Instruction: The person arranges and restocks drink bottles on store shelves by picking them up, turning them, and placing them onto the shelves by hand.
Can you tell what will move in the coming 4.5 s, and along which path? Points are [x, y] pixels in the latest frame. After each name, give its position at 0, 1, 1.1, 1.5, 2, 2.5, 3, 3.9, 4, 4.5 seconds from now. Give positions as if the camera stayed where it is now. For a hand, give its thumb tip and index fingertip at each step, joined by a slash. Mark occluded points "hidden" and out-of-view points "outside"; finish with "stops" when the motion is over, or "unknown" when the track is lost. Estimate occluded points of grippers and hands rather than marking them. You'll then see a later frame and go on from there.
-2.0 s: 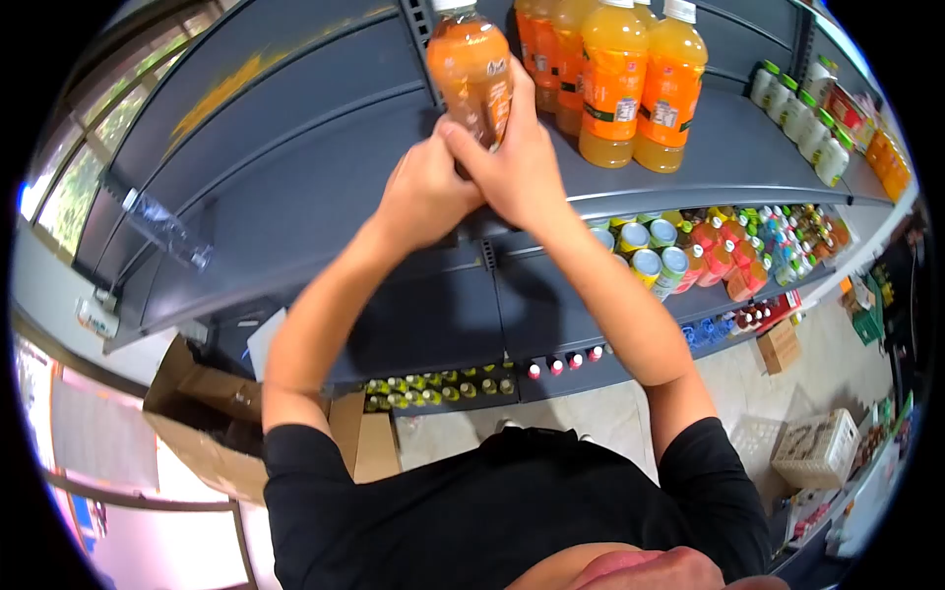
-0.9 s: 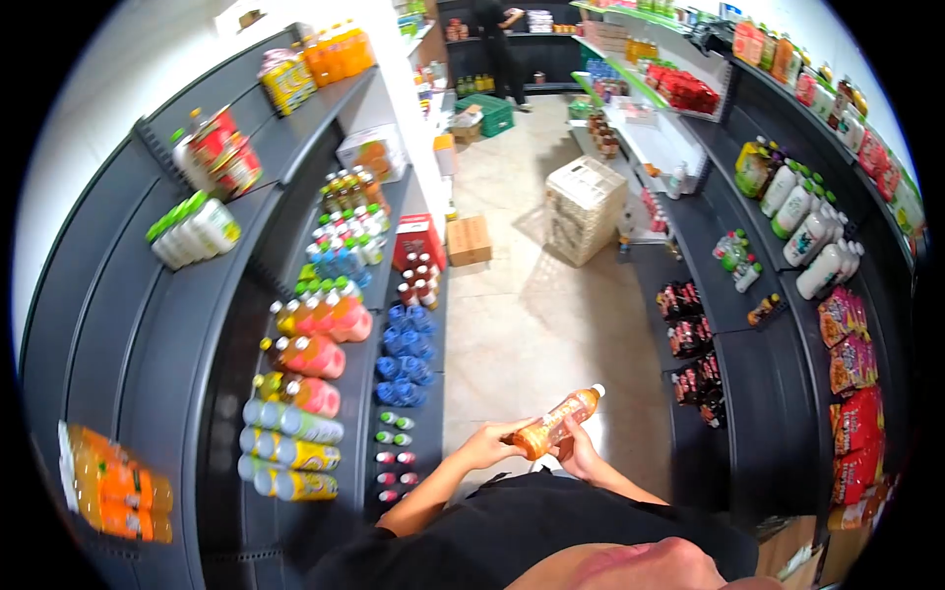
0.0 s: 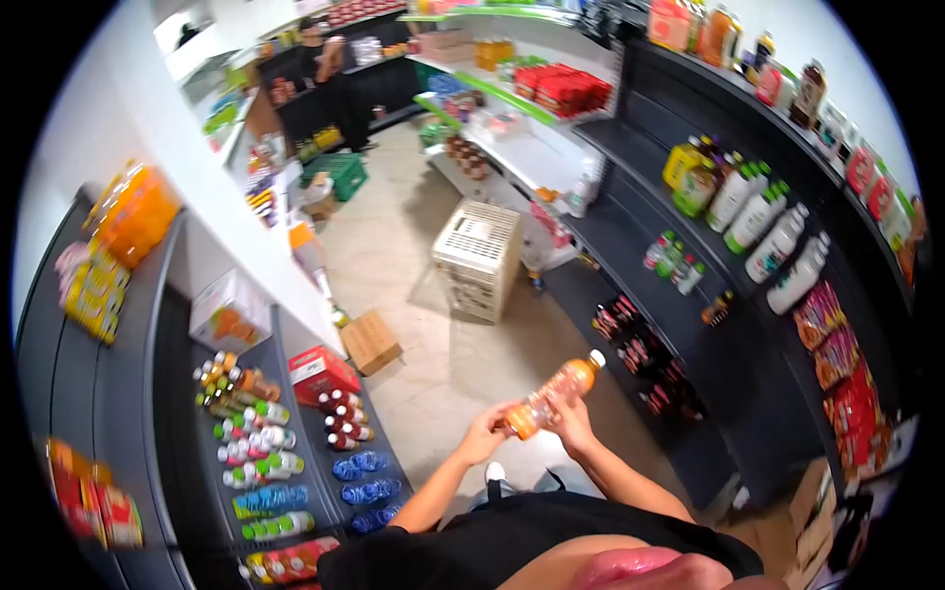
amber tea bottle with orange label: [552, 395] [675, 129] [686, 95] [698, 33] [702, 46] [709, 37] stops
left hand: [516, 429]/[518, 402] [663, 129]/[653, 102] [674, 97]/[662, 68] [686, 61]/[681, 33] [697, 73]/[694, 54] [692, 55]/[695, 53] [641, 412]/[633, 418] [632, 511]/[626, 515] [651, 493]/[647, 496] [615, 563]/[609, 557]
right hand: [553, 394]/[546, 391] [657, 128]/[674, 108] [668, 90]/[684, 71] [685, 27]/[701, 21] [691, 37]/[709, 34] [695, 338]/[694, 340] [461, 444]/[463, 445] [509, 459]/[508, 458] [538, 493]/[537, 494] [572, 578]/[562, 585]

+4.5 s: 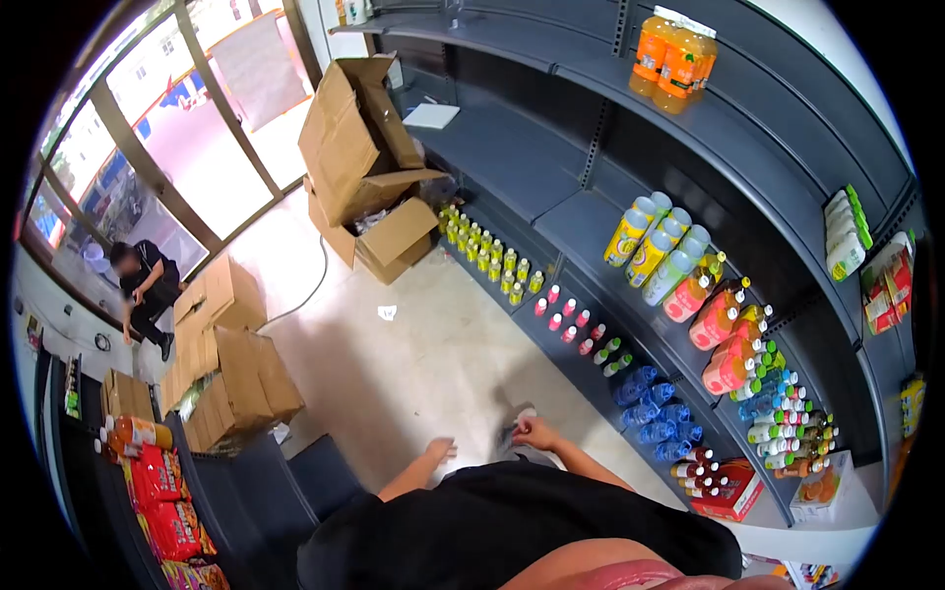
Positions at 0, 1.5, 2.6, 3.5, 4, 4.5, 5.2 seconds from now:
orange juice bottle with white cap: [676, 69] [653, 102] [561, 530] outside [371, 546] [222, 454] hidden
left hand: [455, 438]/[460, 443] [665, 120]/[646, 96] [587, 483]/[587, 512] outside [409, 562]/[382, 574] [253, 492]/[225, 489] unknown
right hand: [516, 438]/[527, 430] [653, 101]/[676, 89] [570, 502]/[577, 513] outside [400, 548]/[380, 551] [243, 469]/[217, 461] unknown

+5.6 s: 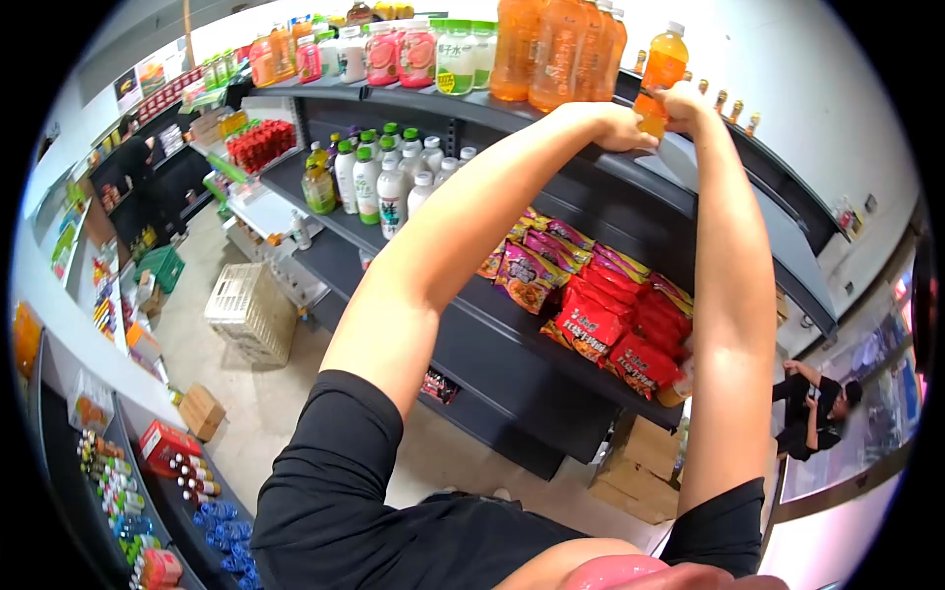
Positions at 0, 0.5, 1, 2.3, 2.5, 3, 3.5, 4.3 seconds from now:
orange juice bottle with white cap: [660, 80] [643, 70] [642, 67] hidden hidden hidden hidden hidden
left hand: [657, 146]/[641, 127] [639, 123]/[629, 109] [639, 125]/[635, 120] [477, 532]/[470, 527] [536, 501]/[534, 489] outside unknown
right hand: [641, 86]/[653, 97] [621, 93]/[636, 99] [635, 94]/[640, 105] [510, 465]/[512, 467] [483, 446]/[484, 449] [471, 545]/[474, 541] outside unknown

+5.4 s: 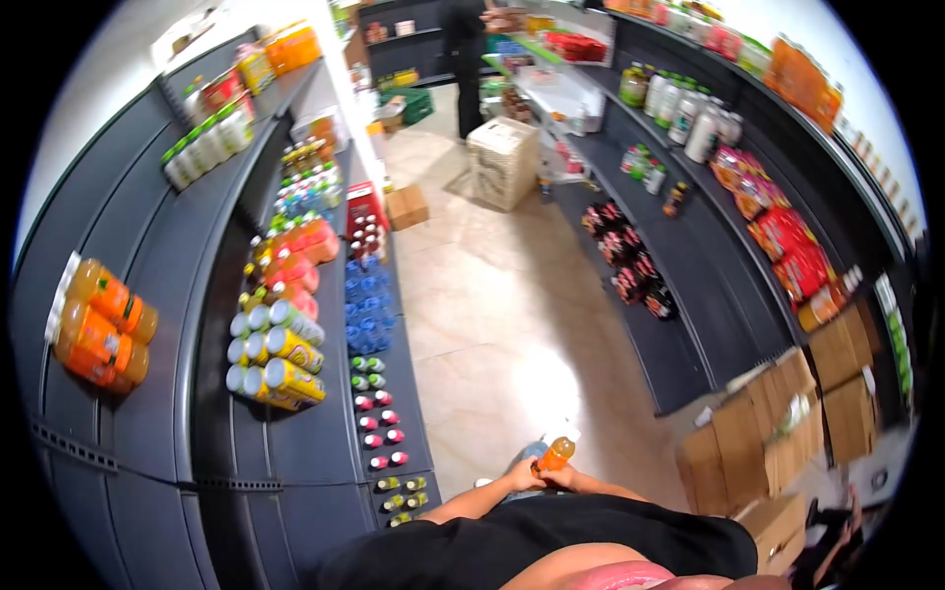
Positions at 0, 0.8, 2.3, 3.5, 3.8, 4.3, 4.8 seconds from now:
orange juice bottle with white cap: [555, 456] [662, 489] [862, 133] [850, 124] [841, 134] stops
left hand: [548, 483]/[543, 465] [650, 516]/[653, 493] [857, 172]/[847, 139] [844, 139]/[845, 139] [809, 146]/[809, 145] [502, 477]/[498, 483] [584, 379]/[582, 384]
right hand: [535, 474]/[534, 465] [640, 503]/[636, 491] [848, 132]/[850, 138] [844, 135]/[854, 151] [818, 105]/[832, 119] [704, 262]/[709, 272] [636, 300]/[634, 298]

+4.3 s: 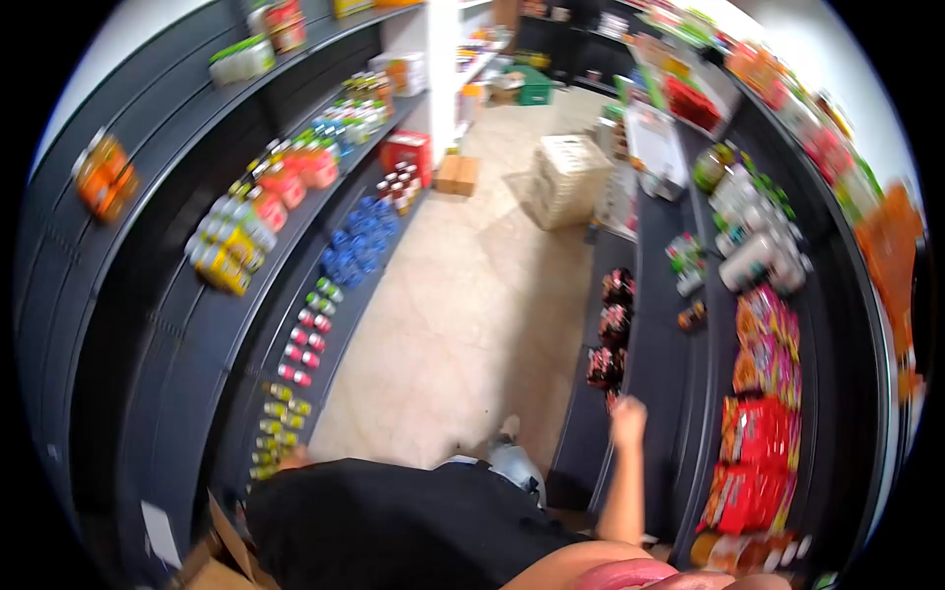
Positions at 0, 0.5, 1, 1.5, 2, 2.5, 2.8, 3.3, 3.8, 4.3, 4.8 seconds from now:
orange juice bottle with white cap: hidden [98, 187] [98, 187] [98, 188] [99, 195] [142, 137] [148, 128] [267, 311] [387, 463] [577, 498] hidden
left hand: [314, 443]/[311, 445] [435, 421]/[435, 424] [342, 226]/[342, 224] [111, 195]/[97, 207] [117, 192]/[97, 209] [161, 144]/[142, 155] [167, 145]/[151, 150] [290, 305]/[277, 321] [395, 428]/[404, 453] [590, 471]/[619, 483] unknown
right hand: [620, 402]/[621, 418] [564, 386]/[565, 383] [470, 334]/[470, 337] [468, 320]/[468, 324] [394, 264]/[394, 266] [163, 134]/[163, 119] [156, 142]/[158, 123] [284, 328]/[278, 332] [403, 450]/[402, 468] [575, 478]/[603, 520] unknown

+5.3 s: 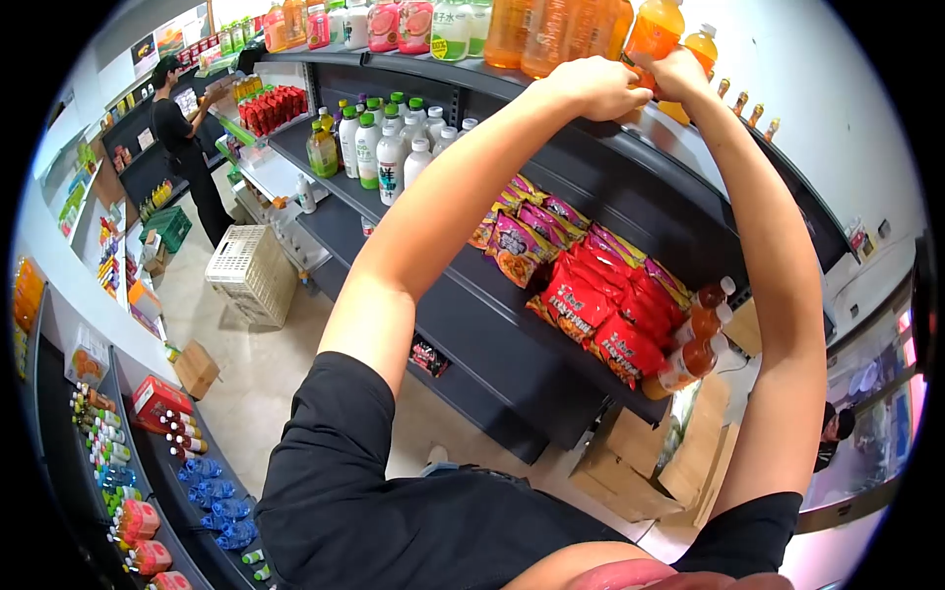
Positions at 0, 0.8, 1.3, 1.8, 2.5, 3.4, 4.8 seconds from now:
orange juice bottle with white cap: [653, 37] [635, 41] [671, 60] hidden hidden hidden hidden
left hand: [648, 98]/[634, 84] [630, 91]/[626, 75] [404, 507]/[399, 503] outside outside unknown
right hand: [628, 50]/[650, 77] [624, 63]/[644, 75] [495, 85]/[530, 89] [468, 525]/[466, 520] [291, 588]/[284, 584] unknown

